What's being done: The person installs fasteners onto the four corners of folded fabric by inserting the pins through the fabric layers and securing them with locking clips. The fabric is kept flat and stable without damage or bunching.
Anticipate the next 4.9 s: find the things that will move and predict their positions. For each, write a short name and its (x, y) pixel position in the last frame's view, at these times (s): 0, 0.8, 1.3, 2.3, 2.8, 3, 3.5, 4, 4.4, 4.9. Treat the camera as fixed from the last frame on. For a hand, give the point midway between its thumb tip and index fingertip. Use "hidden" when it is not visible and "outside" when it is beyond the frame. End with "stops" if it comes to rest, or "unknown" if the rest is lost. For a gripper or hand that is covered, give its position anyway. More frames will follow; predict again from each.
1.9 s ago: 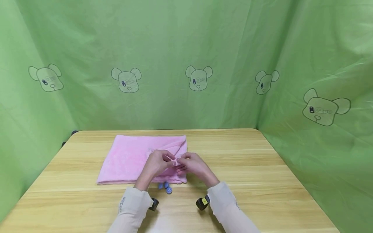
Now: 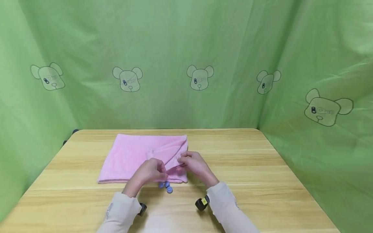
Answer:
round blue locking clip: (161, 185) (162, 184) (163, 174) (174, 151) (173, 153) stops
left hand: (175, 175) (171, 185) (172, 174) (184, 151) stops

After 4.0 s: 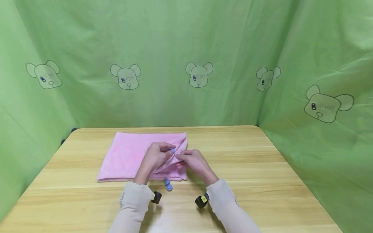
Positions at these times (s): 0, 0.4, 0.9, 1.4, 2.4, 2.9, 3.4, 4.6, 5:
left hand: (183, 150) (184, 150) (184, 150) (185, 151) (185, 153) (185, 154) (183, 158) (159, 149) (171, 145)

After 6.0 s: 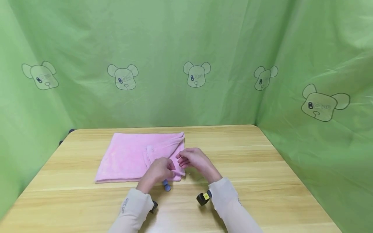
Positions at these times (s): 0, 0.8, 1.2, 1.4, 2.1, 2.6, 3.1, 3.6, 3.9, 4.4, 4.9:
small clear fastener pin: (189, 173) (189, 173) (189, 173) (189, 173) (189, 173) (189, 173) (191, 174) (189, 168) (183, 160) hidden hidden
left hand: (183, 172) (179, 163) (182, 162) stops
right hand: (187, 155) (186, 158) (186, 157) (186, 157) (195, 159) (201, 170) (202, 170) (202, 168) (196, 164) (187, 164) (186, 164)

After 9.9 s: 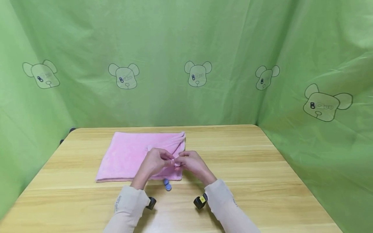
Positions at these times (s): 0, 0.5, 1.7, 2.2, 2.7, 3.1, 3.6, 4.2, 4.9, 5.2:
round blue locking clip: (166, 182) (166, 182) (166, 183) (166, 182) (167, 182) (168, 174) (169, 164) (170, 152) stops
left hand: (183, 161) (179, 160) (176, 180) (176, 178) (176, 180) (174, 174) (175, 160) (180, 150) stops

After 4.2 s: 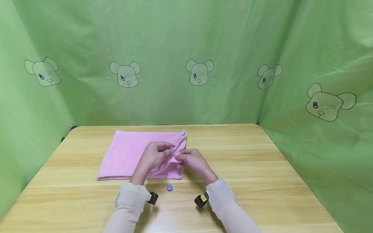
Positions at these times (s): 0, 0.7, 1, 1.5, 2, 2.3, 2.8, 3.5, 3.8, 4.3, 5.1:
left hand: (182, 149) (181, 150) (181, 149) (182, 149) (183, 150) (184, 150) (185, 152) (185, 155) (185, 155) (182, 159) (163, 149)

